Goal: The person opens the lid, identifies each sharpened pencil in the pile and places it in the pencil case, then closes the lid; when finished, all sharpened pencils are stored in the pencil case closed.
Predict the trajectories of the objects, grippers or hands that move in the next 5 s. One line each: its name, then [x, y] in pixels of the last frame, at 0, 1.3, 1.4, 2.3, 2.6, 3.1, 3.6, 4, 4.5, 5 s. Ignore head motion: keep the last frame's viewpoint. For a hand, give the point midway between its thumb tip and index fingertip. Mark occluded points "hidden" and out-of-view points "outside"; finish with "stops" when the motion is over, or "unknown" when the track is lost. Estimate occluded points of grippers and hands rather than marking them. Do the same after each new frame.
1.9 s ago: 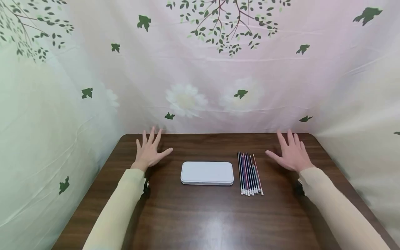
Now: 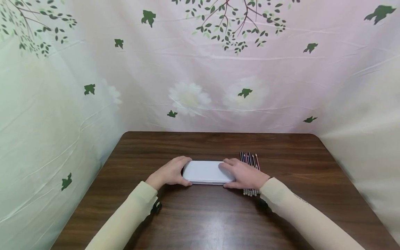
white pencil case: [209, 172] [209, 172] [209, 171] [210, 164] stops
red pencil: [259, 167] [259, 167] [259, 167] [259, 167] [259, 167] [259, 167] [259, 167] [259, 167] [261, 175] [265, 174]
right hand: [225, 178] [227, 172] [228, 171] [230, 147] [232, 146] [233, 155] [236, 154] [254, 164] [264, 175] [270, 174]

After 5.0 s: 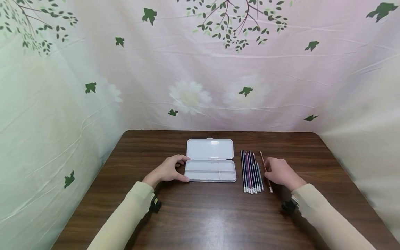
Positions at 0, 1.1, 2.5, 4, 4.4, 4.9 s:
red pencil: [266, 172] [272, 165] [220, 166] [209, 168] stops
right hand: [271, 172] [278, 172] [227, 167] [239, 164] [254, 169] [261, 171]

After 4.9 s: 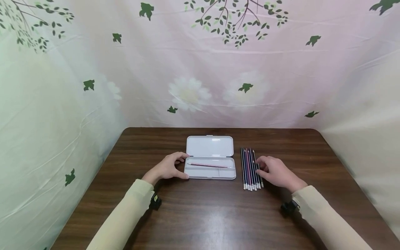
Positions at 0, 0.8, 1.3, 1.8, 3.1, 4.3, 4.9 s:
short gray pencil: [261, 174] [268, 174] [268, 169] [256, 160] [203, 173] stops
right hand: [261, 168] [270, 171] [272, 171] [259, 161] [206, 173] [247, 165] [261, 169]

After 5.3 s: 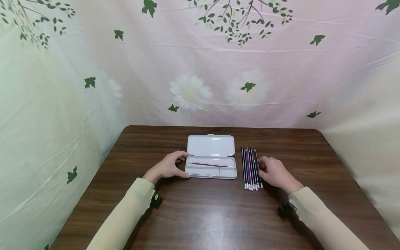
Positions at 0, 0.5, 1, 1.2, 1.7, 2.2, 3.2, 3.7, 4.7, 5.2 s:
dark blue pencil: [259, 168] [261, 168] [264, 169] [265, 169] [266, 165] [254, 162] [224, 162] [212, 161] stops
right hand: [263, 169] [264, 168] [267, 169] [268, 169] [268, 166] [260, 164] [230, 163] [218, 163] [245, 161] [258, 165]

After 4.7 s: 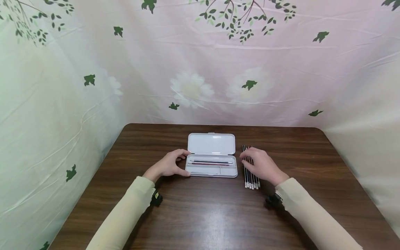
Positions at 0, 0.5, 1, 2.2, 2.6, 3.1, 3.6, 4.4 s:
short dark green pencil: [258, 178] [258, 178] [258, 174] [266, 172] [268, 169] [252, 164] [229, 164] [204, 170]
right hand: [246, 160] [259, 164] [261, 168] [267, 169] [269, 169] [254, 165] [232, 166] [206, 170]

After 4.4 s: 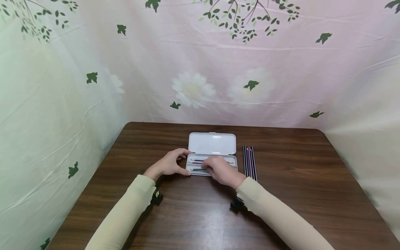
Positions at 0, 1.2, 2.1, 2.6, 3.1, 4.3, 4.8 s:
dark unsharpened pencil: [254, 166] hidden [259, 168] [263, 168] stops
dark navy pencil: [252, 167] [252, 167] [252, 167] [254, 168] [255, 168] [257, 162] [244, 161]
right hand: [207, 170] [240, 166] [258, 170] [257, 169] [258, 168] [264, 167] [251, 165]

